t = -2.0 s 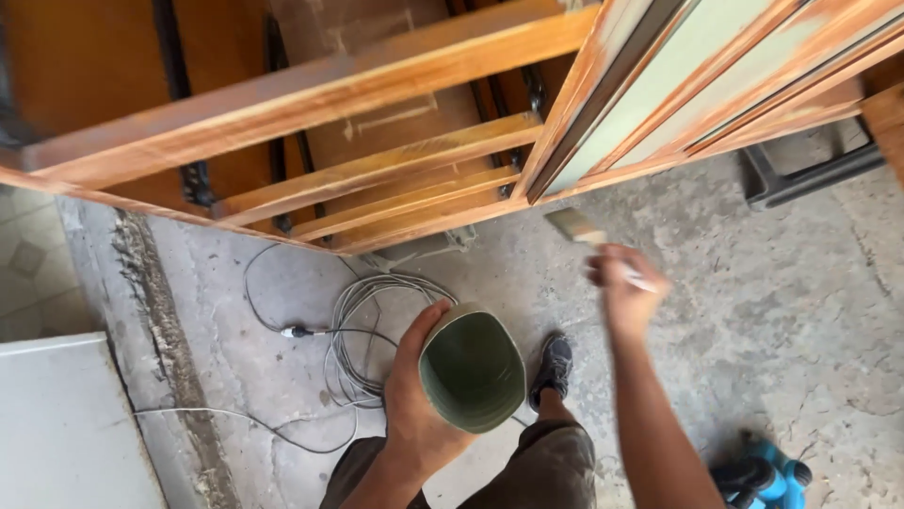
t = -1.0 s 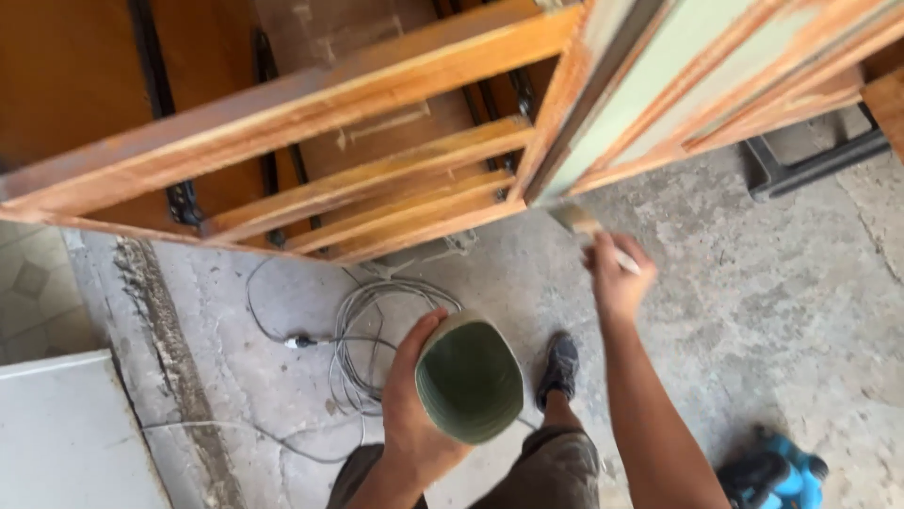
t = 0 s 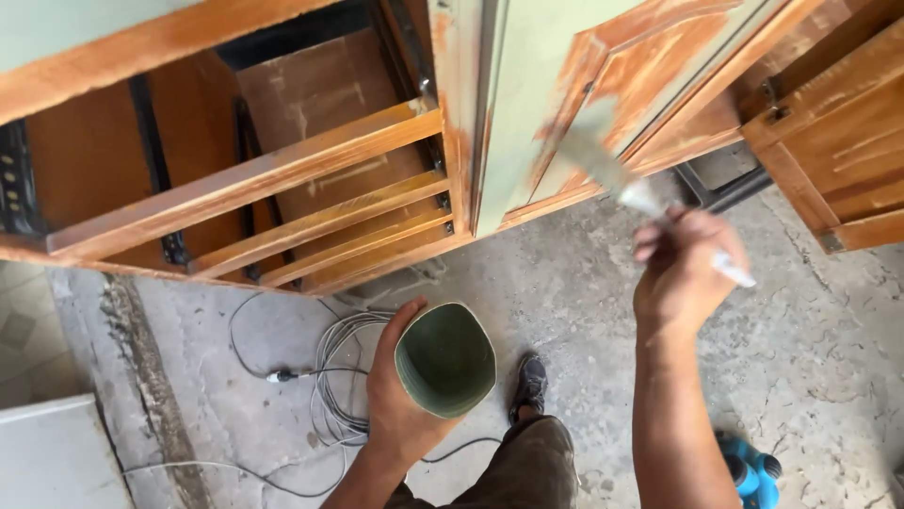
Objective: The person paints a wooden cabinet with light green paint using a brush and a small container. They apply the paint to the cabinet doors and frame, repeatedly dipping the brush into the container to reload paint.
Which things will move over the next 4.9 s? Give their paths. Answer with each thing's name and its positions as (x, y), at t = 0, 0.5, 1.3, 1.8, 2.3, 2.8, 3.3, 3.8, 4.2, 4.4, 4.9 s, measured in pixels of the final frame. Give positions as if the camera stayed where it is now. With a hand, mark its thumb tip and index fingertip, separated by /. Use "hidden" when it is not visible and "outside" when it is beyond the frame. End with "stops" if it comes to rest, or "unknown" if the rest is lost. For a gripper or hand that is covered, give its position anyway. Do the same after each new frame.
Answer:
white-handled paintbrush: (647, 202) (627, 145) (617, 150) (602, 149) (633, 138) (681, 116) (616, 142) (655, 139) (842, 59) (791, 84) (830, 85)
small green paint container: (445, 359) (477, 349) (445, 351) (449, 347) (473, 347) (466, 353) (466, 351) (485, 329) (487, 336) (499, 330) (520, 348)
left hand: (485, 388)/(413, 306) (522, 375)/(435, 305) (488, 382)/(401, 310) (493, 378)/(404, 306) (526, 371)/(421, 305) (519, 374)/(414, 313) (510, 378)/(420, 306) (530, 362)/(435, 291) (538, 361)/(434, 293) (550, 363)/(454, 284) (572, 388)/(477, 299)
right hand: (676, 223)/(681, 236) (648, 146)/(638, 140) (654, 137)/(647, 159) (621, 131)/(611, 162) (650, 117)/(640, 159) (774, 141)/(750, 156) (674, 148)/(662, 162) (697, 161)/(699, 188) (900, 85)/(854, 133) (793, 112)/(779, 120) (888, 122)/(835, 155)

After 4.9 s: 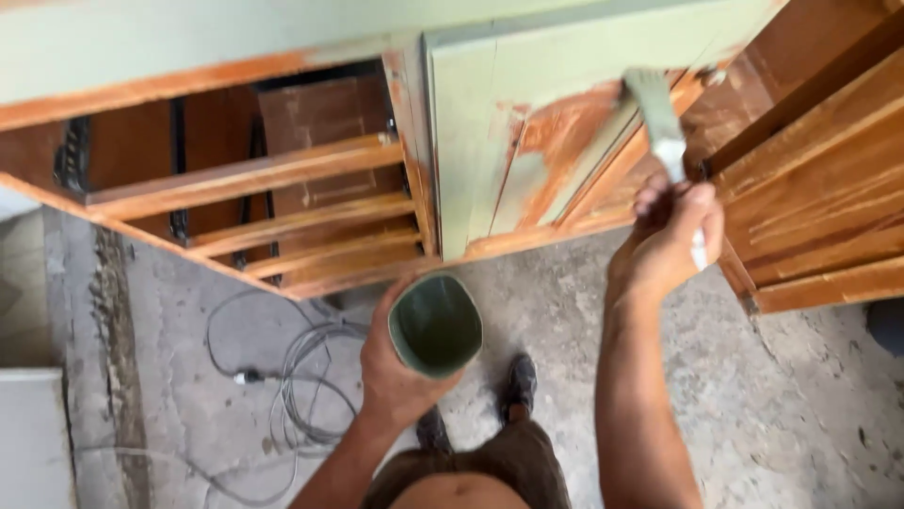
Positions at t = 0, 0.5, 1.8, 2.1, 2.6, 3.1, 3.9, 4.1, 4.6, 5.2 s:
white-handled paintbrush: (672, 158) (673, 157) (526, 211) (522, 208) (700, 242) (534, 335) (587, 317) (579, 322) (665, 301) (614, 273)
small green paint container: (435, 325) (440, 325) (430, 334) (438, 331) (468, 317) (509, 335) (544, 311) (540, 303) (568, 300) (489, 282)
left hand: (473, 363)/(406, 282) (477, 361)/(410, 281) (469, 369)/(397, 290) (470, 362)/(408, 287) (476, 355)/(430, 283) (506, 367)/(471, 295) (536, 351)/(505, 281) (541, 343)/(504, 274) (556, 335)/(536, 269) (507, 308)/(466, 246)
right hand: (705, 188)/(680, 208) (681, 186)/(679, 191) (515, 238)/(527, 265) (506, 242)/(521, 254) (775, 268)/(758, 275) (516, 350)/(510, 346) (587, 341)/(552, 315) (582, 357)/(560, 342) (680, 334)/(650, 301) (615, 282)/(614, 281)

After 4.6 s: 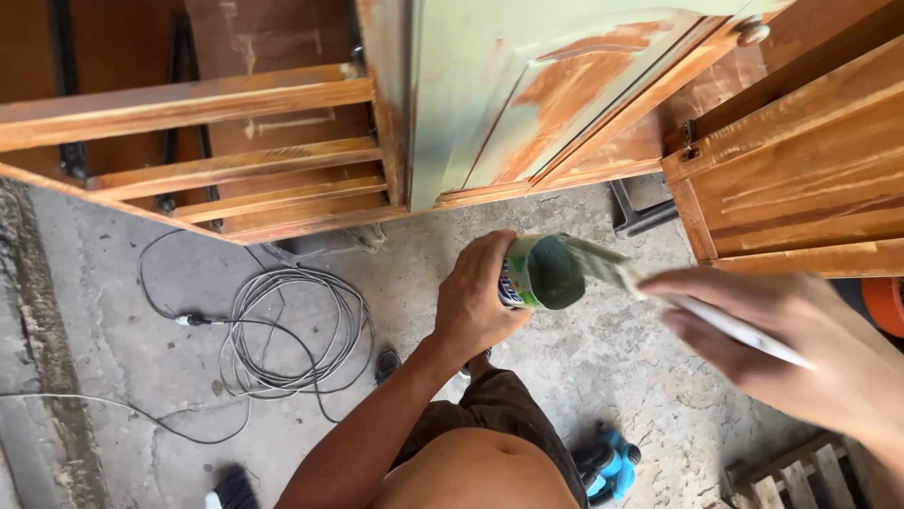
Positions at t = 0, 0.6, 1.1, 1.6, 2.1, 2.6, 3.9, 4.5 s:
white-handled paintbrush: (657, 294) (586, 237) (642, 185) (610, 193) (649, 192) (684, 190) (559, 226) (580, 230)
small green paint container: (544, 271) (462, 249) (464, 259) (452, 265) (458, 258) (473, 250) (473, 259) (460, 265)
left hand: (528, 306)/(514, 237) (479, 278)/(438, 208) (478, 285)/(440, 215) (470, 293)/(428, 219) (485, 294)/(429, 214) (501, 287)/(444, 204) (496, 289)/(443, 208) (492, 289)/(439, 210)
right hand: (668, 331)/(641, 293) (586, 246)/(585, 245) (643, 198)/(633, 199) (615, 194)/(605, 208) (665, 197)/(652, 199) (703, 195)/(688, 199) (563, 234)/(559, 228) (586, 237)/(582, 231)

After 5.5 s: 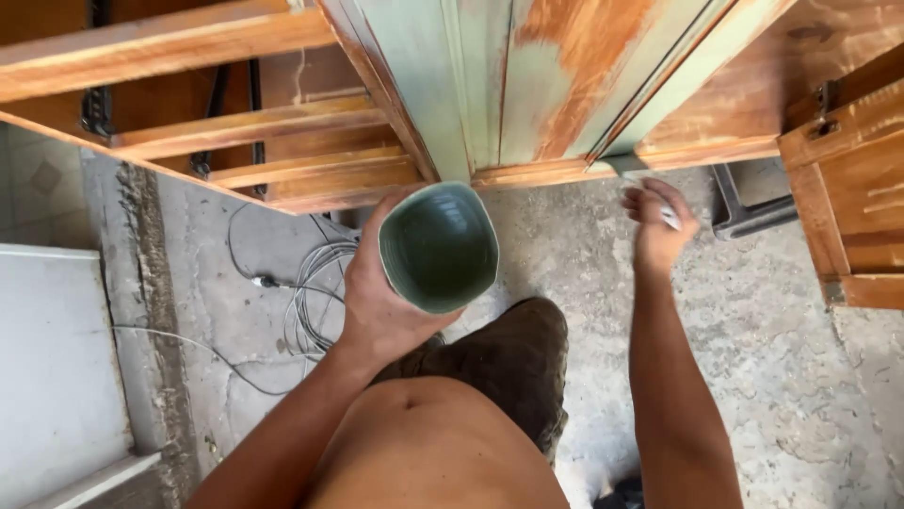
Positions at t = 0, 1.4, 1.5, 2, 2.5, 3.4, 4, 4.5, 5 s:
white-handled paintbrush: (643, 187) (842, 122) (819, 151) (886, 132) (666, 214) (617, 158) (639, 136) (637, 208) (768, 99)
small green paint container: (438, 247) (447, 242) (451, 234) (508, 200) (505, 195) (336, 279) (359, 281) (425, 267) (467, 255)
left hand: (472, 289)/(406, 188) (489, 297)/(416, 179) (496, 288)/(421, 171) (550, 253)/(473, 128) (538, 246)/(452, 128) (346, 324)/(310, 220) (354, 331)/(335, 221) (431, 318)/(394, 209) (473, 311)/(438, 194)
right hand: (644, 192)/(643, 182) (878, 152)/(863, 136) (837, 174)/(802, 192) (901, 190)/outside (674, 242)/(655, 236) (618, 174)/(616, 167) (641, 145)/(627, 143) (683, 216)/(664, 226) (834, 133)/(834, 141)

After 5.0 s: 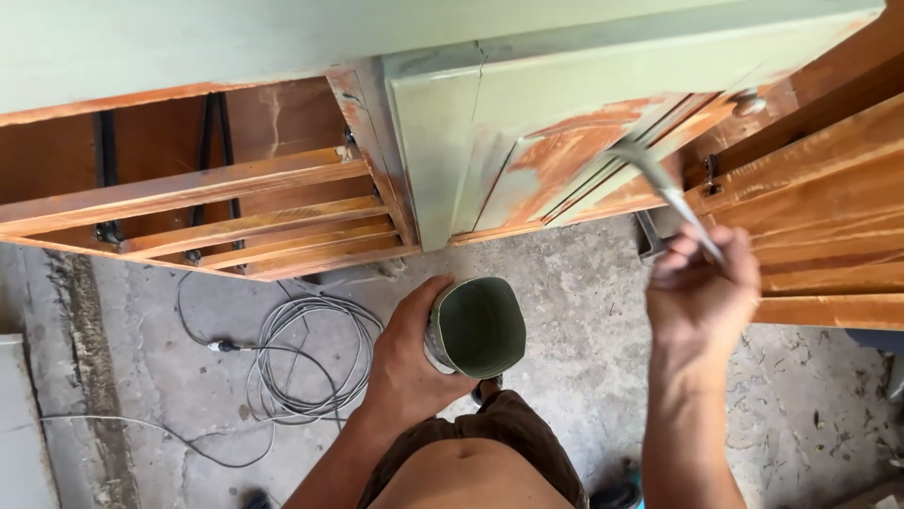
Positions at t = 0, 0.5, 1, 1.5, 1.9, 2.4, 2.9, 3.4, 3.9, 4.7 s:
white-handled paintbrush: (678, 202) (671, 216) (625, 252) (646, 223) (668, 217) (634, 197) (549, 226) (554, 245) (539, 220) (553, 247)
small green paint container: (476, 328) (472, 327) (423, 352) (403, 371) (427, 382) (427, 394) (367, 399) (355, 394) (366, 401) (358, 403)
left hand: (484, 373)/(449, 281) (479, 369)/(446, 279) (425, 397)/(396, 303) (420, 414)/(375, 322) (446, 424)/(396, 333) (458, 440)/(401, 345) (395, 451)/(346, 348) (381, 449)/(329, 337) (389, 460)/(337, 341) (378, 462)/(334, 349)
right hand: (721, 225)/(722, 234) (721, 237)/(701, 252) (648, 296)/(612, 290) (650, 260)/(625, 259) (684, 253)/(652, 255) (639, 227)/(606, 234) (563, 272)/(540, 267) (572, 278)/(555, 294) (554, 244)/(546, 269) (566, 296)/(553, 302)

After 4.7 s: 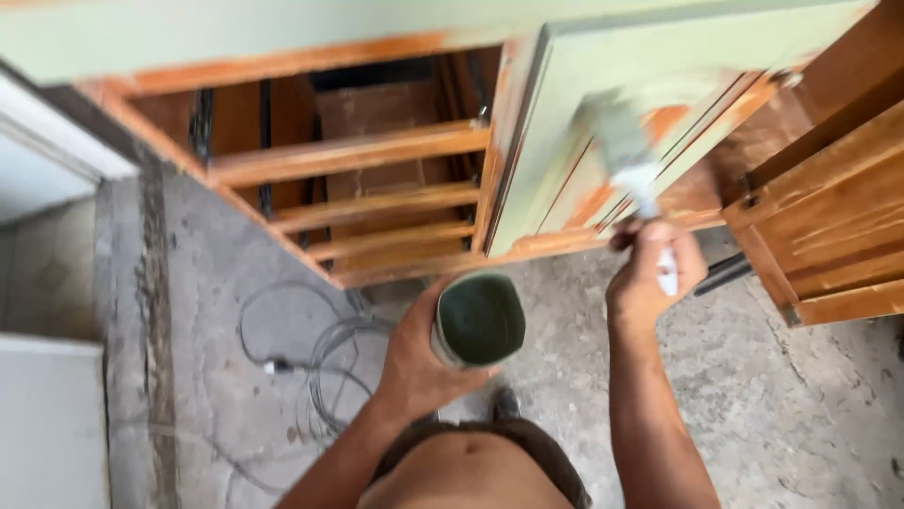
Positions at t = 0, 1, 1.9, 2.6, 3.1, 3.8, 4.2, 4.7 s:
white-handled paintbrush: (638, 187) (637, 166) (791, 150) (821, 138) (836, 134) (895, 156) (866, 132) (751, 198)
small green paint container: (477, 320) (488, 322) (549, 303) (570, 305) (591, 297) (604, 287) stops
left hand: (495, 370)/(457, 275) (506, 370)/(469, 281) (570, 348)/(537, 261) (591, 347)/(547, 266) (611, 337)/(568, 257) (623, 332)/(588, 250) stops
right hand: (653, 223)/(638, 237) (657, 191)/(626, 214) (814, 170)/(793, 183) (858, 147)/(842, 195) (881, 138)/(868, 184) outside (876, 143)/(869, 131) (784, 193)/(772, 215)

